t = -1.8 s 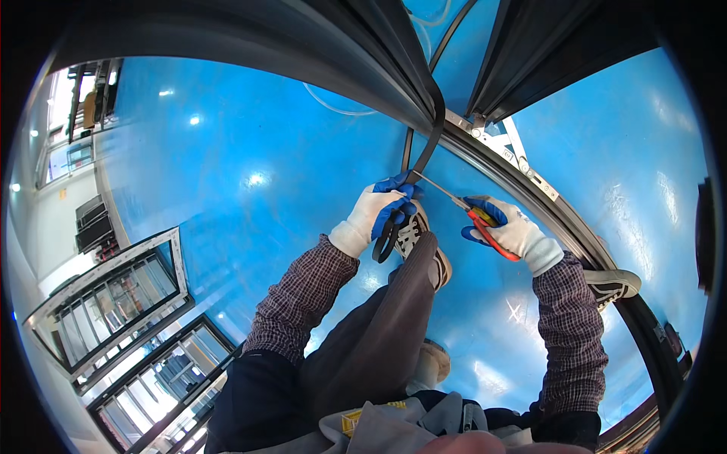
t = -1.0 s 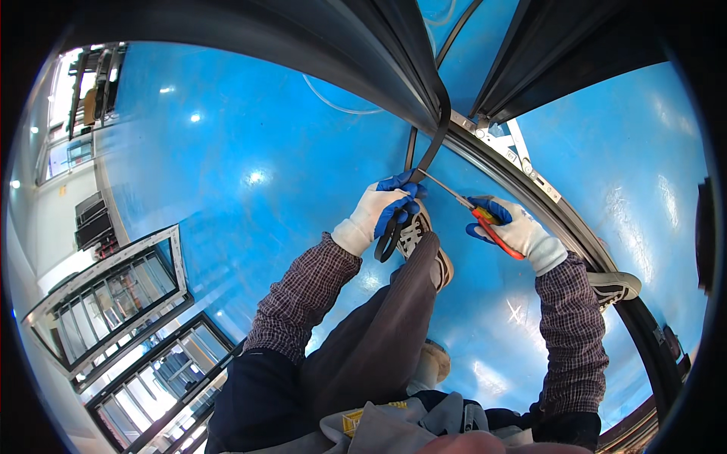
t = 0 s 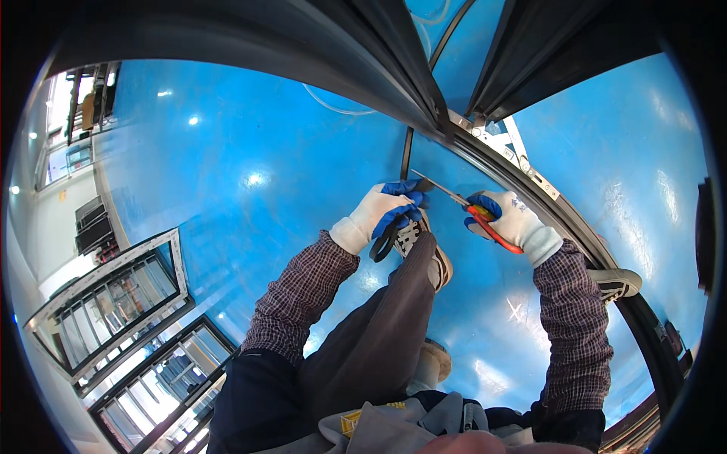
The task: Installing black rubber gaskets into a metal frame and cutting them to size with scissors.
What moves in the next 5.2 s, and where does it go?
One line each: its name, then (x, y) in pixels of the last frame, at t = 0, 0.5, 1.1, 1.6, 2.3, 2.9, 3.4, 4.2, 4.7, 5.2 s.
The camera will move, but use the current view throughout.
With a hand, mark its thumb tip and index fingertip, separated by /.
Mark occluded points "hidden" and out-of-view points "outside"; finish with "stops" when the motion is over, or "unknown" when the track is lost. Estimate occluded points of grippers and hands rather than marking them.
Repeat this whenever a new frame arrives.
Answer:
scissors with red and yellow handles: (469, 207) (520, 252) (523, 255) stops
long black rubber gasket strip: (394, 224) (461, 219) stops
cut length of black rubber gasket: (437, 108) (447, 238) (363, 85) (368, 84) (356, 115) (362, 114) (365, 116) (349, 124) (360, 120) (367, 107)
left hand: (412, 198)/(419, 195) (473, 172)/(475, 151) (348, 104)/(362, 94) (382, 99)/(366, 84) (338, 72)/(376, 77) (363, 78)/(384, 95) unknown
right hand: (472, 227)/(473, 202) (510, 267)/(525, 245) (453, 142)/(454, 120) (428, 126)/(433, 114) (425, 124)/(433, 110) (443, 143)/(451, 125) (429, 125)/(438, 117) (422, 117)/(430, 107) (479, 190)/(504, 162) (545, 242)/(569, 211)

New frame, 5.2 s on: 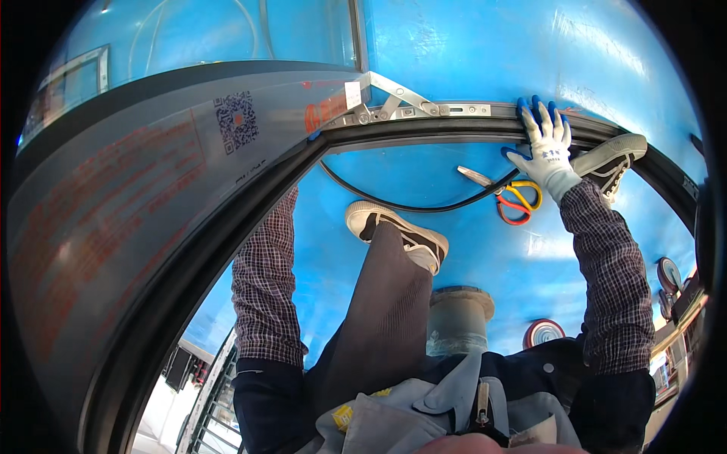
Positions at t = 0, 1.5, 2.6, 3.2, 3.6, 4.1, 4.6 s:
cut length of black rubber gasket: (273, 168) hidden (280, 151) (274, 157) (282, 180) (287, 149) (273, 186)

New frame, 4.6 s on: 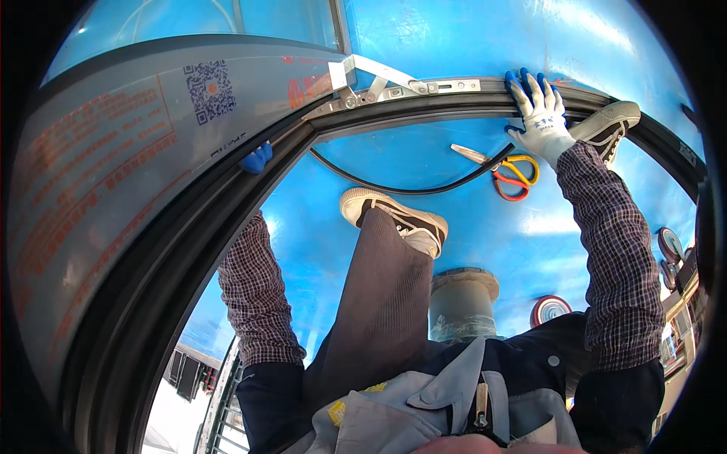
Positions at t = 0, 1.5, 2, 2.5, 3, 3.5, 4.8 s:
scissors with red and yellow handles: (496, 166) (496, 166) (496, 166) (496, 166) (496, 166) (489, 162) outside
long black rubber gasket strip: (401, 192) (401, 192) (401, 192) (401, 192) (401, 192) (355, 195) (251, 288)
cut length of black rubber gasket: (256, 145) (272, 132) (256, 137) (261, 128) (261, 128) hidden hidden
left hand: (171, 187)/(199, 117) (251, 100)/(294, 98) (193, 163)/(210, 130) (252, 168)/(236, 157) (362, 180)/(350, 167) (408, 189)/(404, 168) (228, 275)/(229, 263)

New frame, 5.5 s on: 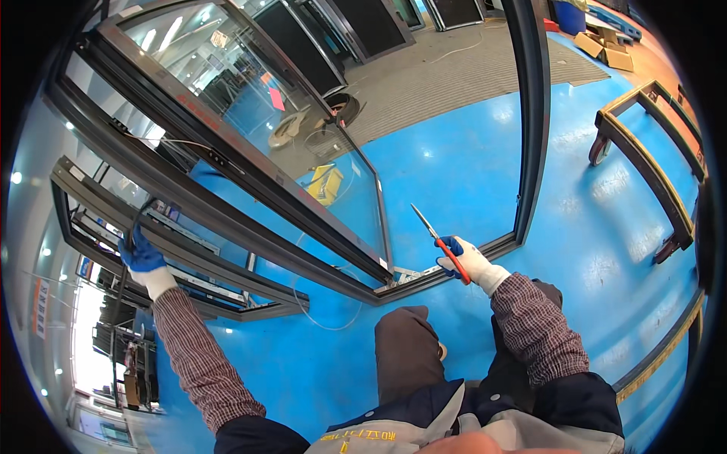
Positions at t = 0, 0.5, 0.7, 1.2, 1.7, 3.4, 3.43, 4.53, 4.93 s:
scissors with red and yellow handles: (440, 243) (440, 254) (434, 257) (441, 261) (441, 231) (461, 228) stops
long black rubber gasket strip: (142, 211) (193, 283) (132, 263) (238, 337) (421, 234) (361, 292) (360, 292) (353, 295) (358, 291)
left hand: (124, 247)/(123, 238) (150, 305)/(152, 295) (111, 318)/(115, 311) (192, 324)/(196, 322) (439, 259)/(438, 256) (421, 224)/(423, 209) (420, 224)/(423, 209) (424, 227)/(426, 213) (426, 226)/(429, 213)
right hand: (439, 261)/(441, 249) (443, 272)/(445, 260) (437, 275)/(439, 262) (447, 279)/(447, 266) (439, 251)/(440, 219) (471, 248)/(470, 222) (471, 248)/(471, 223) (473, 252)/(474, 227) (472, 254)/(475, 231)

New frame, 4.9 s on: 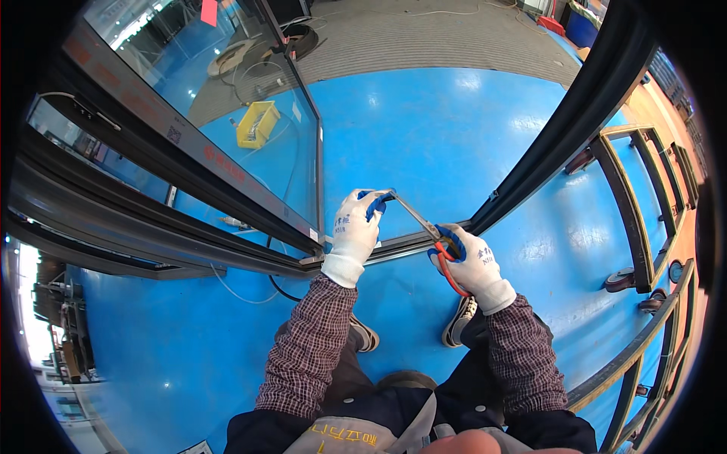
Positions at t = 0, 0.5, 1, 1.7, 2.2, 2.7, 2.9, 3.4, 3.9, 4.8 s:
scissors with red and yellow handles: (437, 238) (438, 234) (438, 238) (444, 230) (436, 229) (474, 200) (525, 215) (556, 232) (548, 235) (458, 332)
long black rubber gasket strip: (282, 292) (273, 301) (270, 306) (384, 252) (398, 255) (411, 238) (434, 218) (357, 213) (364, 212) (375, 244)
left hand: (380, 210)/(387, 194) (378, 214)/(384, 195) (375, 215)/(384, 195) (388, 210)/(394, 195) (395, 213)/(403, 197) (408, 245)/(418, 223) (375, 258)/(388, 242) (309, 244)/(316, 231) (314, 241)/(322, 231) (369, 247)/(375, 243)
right hand: (436, 260)/(442, 229) (442, 252)/(446, 220) (438, 256)/(443, 225) (439, 251)/(453, 221) (415, 249)/(430, 213) (432, 215)/(457, 178) (474, 210)/(506, 181) (521, 211)/(533, 195) (519, 221)/(523, 214) (450, 332)/(463, 333)

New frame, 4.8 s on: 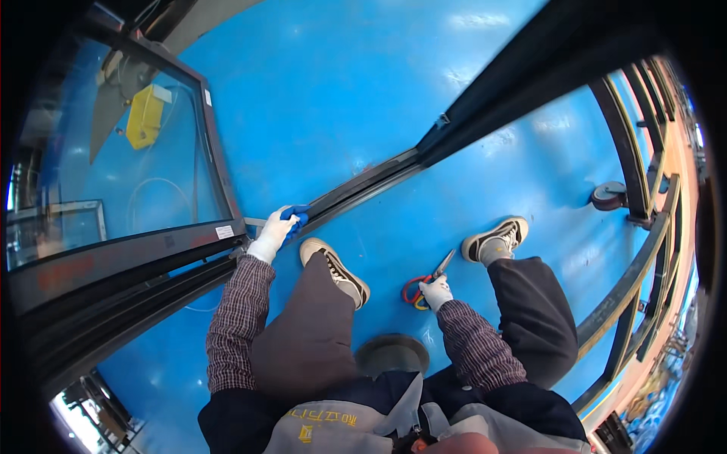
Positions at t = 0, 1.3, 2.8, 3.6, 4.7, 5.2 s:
long black rubber gasket strip: (302, 212) (320, 206) (334, 202) (335, 196) (352, 187) (356, 187)
left hand: (295, 219)/(301, 210) (303, 218)/(312, 210) (374, 174)/(366, 170) (334, 191)/(326, 192) (350, 188)/(343, 186) (354, 179)/(346, 179)
right hand: (420, 283)/(436, 279) (373, 199)/(373, 178) (423, 260)/(422, 236) (433, 309)/(432, 288) unknown

